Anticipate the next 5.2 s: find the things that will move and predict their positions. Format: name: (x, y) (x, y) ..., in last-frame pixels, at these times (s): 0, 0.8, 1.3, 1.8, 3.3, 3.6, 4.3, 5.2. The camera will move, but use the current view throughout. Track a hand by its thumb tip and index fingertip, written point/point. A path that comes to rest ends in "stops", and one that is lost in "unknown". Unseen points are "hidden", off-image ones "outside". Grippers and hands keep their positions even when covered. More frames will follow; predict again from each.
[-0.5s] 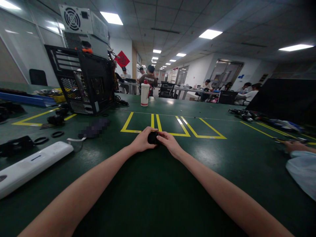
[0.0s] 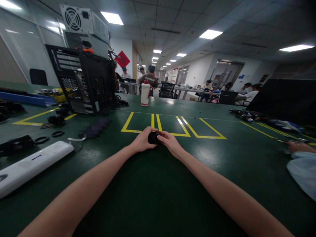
black plastic ring: hidden (157, 137) (164, 139) (162, 142) hidden hidden hidden hidden
black plastic housing: hidden hidden hidden hidden hidden (85, 176) (158, 133) (159, 134)
left hand: (156, 145)/(158, 131) (156, 145)/(158, 131) (157, 139)/(155, 129) (156, 147)/(156, 134) unknown
right hand: (159, 137)/(158, 132) (159, 142)/(159, 135) (161, 144)/(163, 134) (159, 145)/(159, 135) (183, 223)/(175, 200) (192, 202)/(183, 190) (163, 136)/(161, 131) (164, 136)/(163, 130)

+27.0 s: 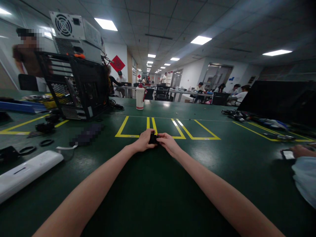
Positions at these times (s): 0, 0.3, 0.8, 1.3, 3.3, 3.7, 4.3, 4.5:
black plastic housing: hidden hidden hidden hidden hidden outside (147, 141) (151, 138)

